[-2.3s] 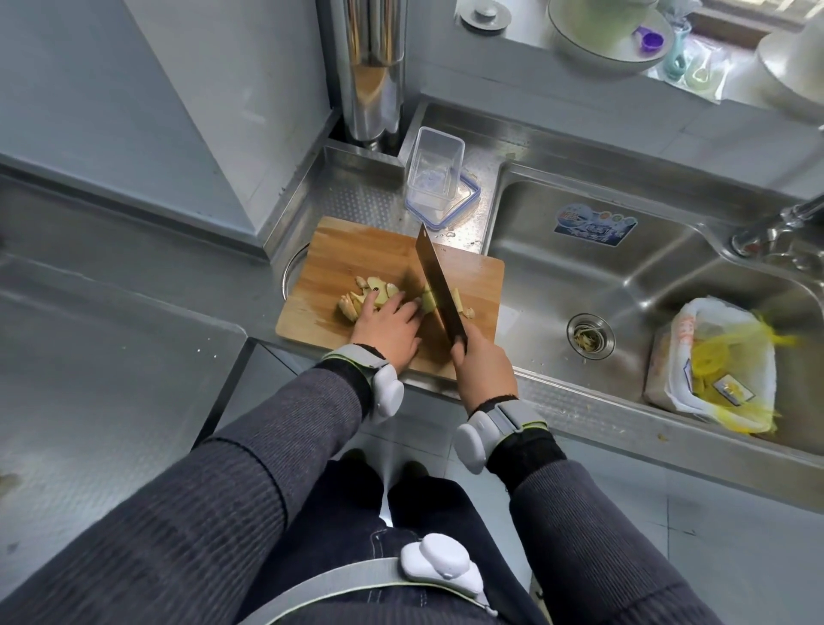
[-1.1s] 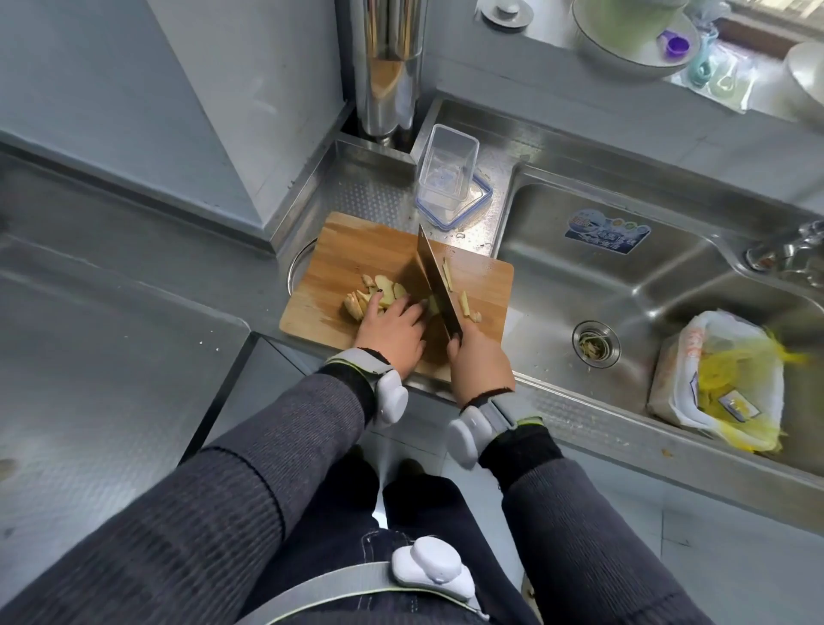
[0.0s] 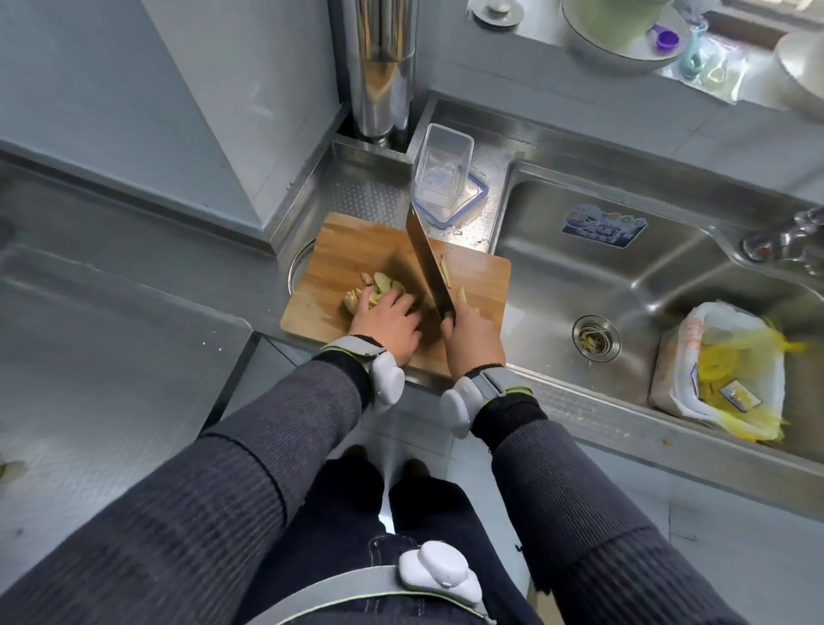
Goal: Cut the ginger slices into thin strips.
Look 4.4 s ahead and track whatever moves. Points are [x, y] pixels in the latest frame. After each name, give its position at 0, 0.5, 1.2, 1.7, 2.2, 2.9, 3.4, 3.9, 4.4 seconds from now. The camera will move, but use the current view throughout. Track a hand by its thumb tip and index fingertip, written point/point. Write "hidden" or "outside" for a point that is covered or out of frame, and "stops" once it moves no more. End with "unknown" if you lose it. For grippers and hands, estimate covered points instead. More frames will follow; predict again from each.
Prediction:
steel cleaver: [429, 262] [435, 292] [437, 287] [422, 268] [434, 267] [454, 268] [468, 271] [492, 265] [495, 264]
bunch of ginger slices: [381, 286] [381, 286] [381, 286] [381, 286] [381, 286] [395, 291] [426, 279] [428, 290] [428, 290]
left hand: [420, 324]/[425, 301] [420, 330]/[423, 297] [419, 328]/[421, 306] [416, 324]/[418, 309] [379, 289]/[386, 267] [389, 283]/[389, 264] [412, 286]/[416, 283] [457, 362]/[448, 346] [469, 360]/[477, 357]
right hand: [451, 312]/[450, 295] [459, 343]/[462, 343] [457, 341]/[458, 339] [446, 316]/[447, 311] [447, 313]/[448, 296] [465, 313]/[463, 323] [476, 317]/[469, 325] [496, 317]/[487, 326] [500, 317]/[490, 326]

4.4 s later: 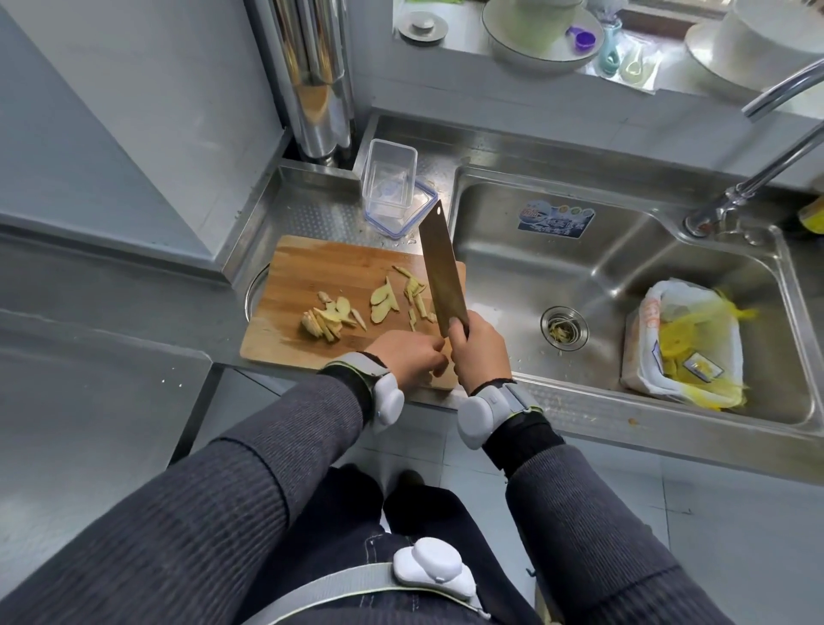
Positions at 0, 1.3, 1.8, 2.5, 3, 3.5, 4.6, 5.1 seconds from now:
steel cleaver: [443, 268] [396, 281] [398, 287] [387, 264] [399, 290] [388, 283] [376, 260] [391, 297]
left hand: [431, 365]/[439, 361] [384, 326]/[384, 301] [382, 327]/[384, 305] [377, 325]/[383, 303] [375, 323]/[382, 304] [371, 324]/[381, 306] [370, 324]/[379, 311] [370, 337]/[382, 303]
right hand: [453, 319]/[445, 329] [416, 329]/[418, 329] [417, 339]/[411, 325] [405, 314]/[404, 314] [415, 341]/[411, 324] [410, 329]/[410, 331] [396, 306]/[399, 309] [413, 351]/[413, 345]

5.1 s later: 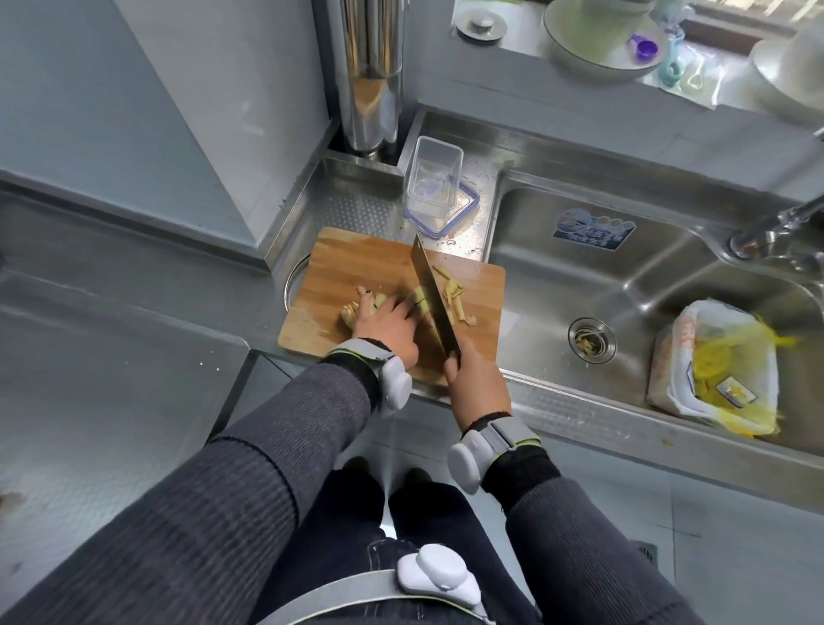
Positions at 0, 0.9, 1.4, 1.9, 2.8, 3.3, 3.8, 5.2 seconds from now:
steel cleaver: [434, 298] [434, 295] [419, 268] [435, 309] [426, 294] [435, 297] stops
right hand: [453, 354]/[452, 347] [454, 351]/[452, 345] [440, 318]/[440, 320] [456, 363]/[455, 359] [449, 351]/[448, 349] [451, 352]/[450, 351] [453, 350]/[452, 351] [454, 357]/[453, 355]

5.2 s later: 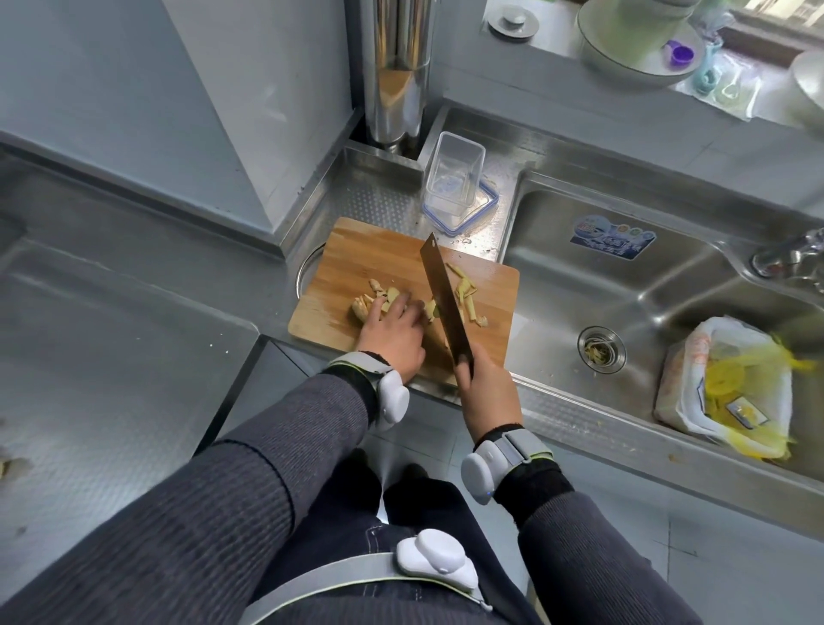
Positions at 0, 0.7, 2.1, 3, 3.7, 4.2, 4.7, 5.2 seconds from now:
steel cleaver: [445, 300] [436, 279] [427, 294] [416, 291] [461, 278] [440, 274] [427, 257] [432, 289]
bunch of ginger slices: [426, 309] [424, 310] [392, 299] [385, 300] [415, 287] [419, 298] stops
left hand: [421, 340]/[425, 308] [419, 341]/[424, 313] [389, 325]/[390, 299] [377, 320]/[375, 301] [411, 325]/[422, 293] [410, 324]/[419, 297] [408, 334]/[414, 303] [409, 335]/[416, 305]
right hand: [463, 357]/[462, 355] [455, 336]/[453, 330] [444, 342]/[443, 350] [434, 339]/[431, 344] [470, 325]/[469, 331] [452, 323]/[451, 333] [439, 311]/[438, 314] [448, 341]/[448, 334]

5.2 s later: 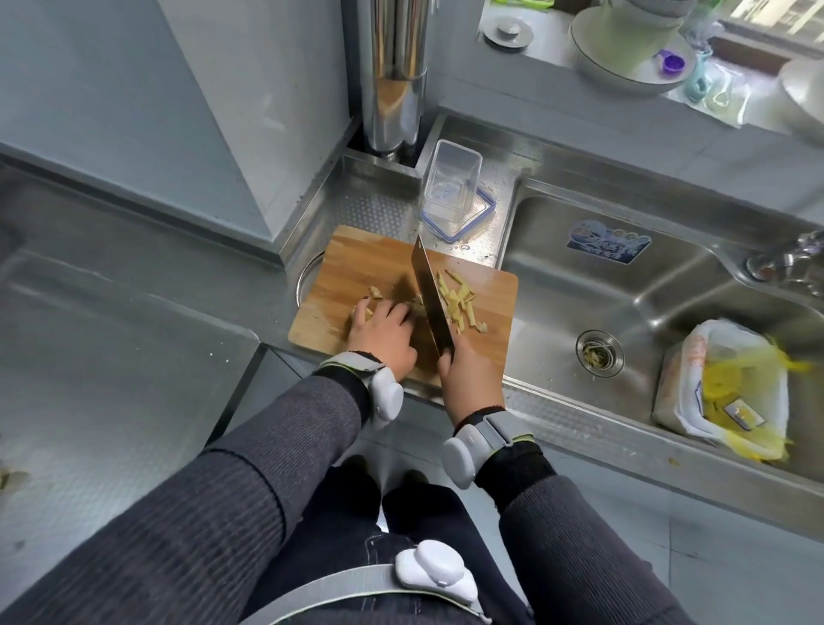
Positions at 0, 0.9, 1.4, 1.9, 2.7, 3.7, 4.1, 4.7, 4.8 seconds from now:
steel cleaver: [431, 295] [423, 286] [427, 297] [413, 266] [421, 269] [445, 297] [451, 291] [442, 288] [435, 285]
bunch of ginger slices: [413, 305] [408, 309] [408, 311] [406, 309] hidden [381, 313] [402, 305] [416, 310] [417, 310]
left hand: [409, 341]/[415, 312] [403, 340]/[412, 312] [404, 342]/[415, 310] [399, 342]/[409, 313] [384, 330]/[388, 290] [388, 318]/[389, 296] [394, 303]/[402, 300] [395, 339]/[409, 318] [397, 347]/[408, 323]
right hand: [448, 347]/[447, 340] [442, 333]/[442, 336] [450, 348]/[449, 346] [433, 316]/[431, 316] [436, 317]/[433, 322] [454, 342]/[451, 351] [465, 334]/[463, 346] stops

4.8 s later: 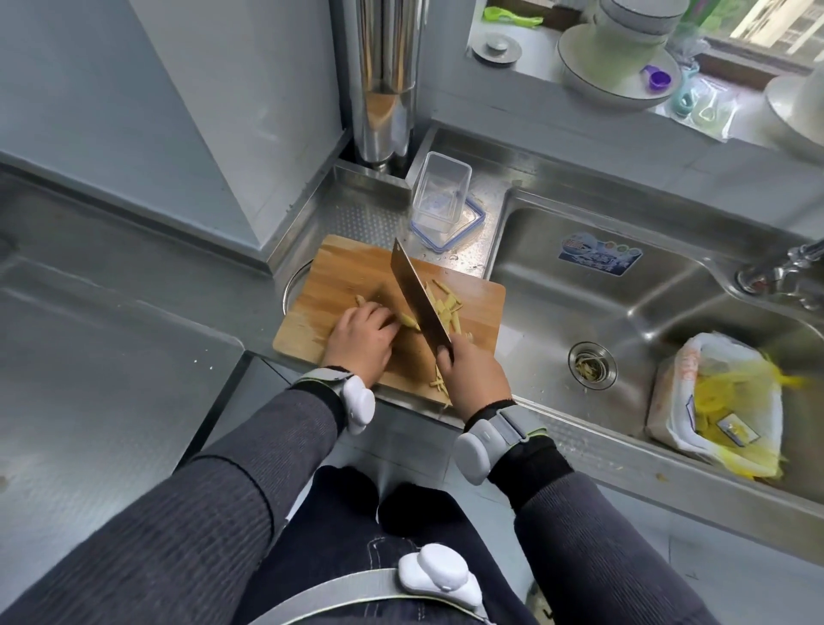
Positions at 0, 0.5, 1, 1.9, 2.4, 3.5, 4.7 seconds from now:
steel cleaver: [420, 295] [402, 303] [409, 274] [443, 287] [408, 307] [419, 302] [423, 289]
bunch of ginger slices: [403, 320] [394, 327] [355, 327] [355, 327] [360, 328] hidden [364, 327]
left hand: [382, 357]/[393, 332] [392, 359]/[394, 340] [415, 373]/[407, 361] [445, 369]/[438, 361] [371, 334]/[361, 316] [398, 314]/[386, 306] [377, 337]/[365, 309]
right hand: [445, 344]/[444, 351] [446, 337]/[442, 343] [439, 319]/[437, 325] [471, 336]/[464, 335] [429, 348]/[428, 359] [436, 351]/[436, 358] [437, 336]/[434, 343]

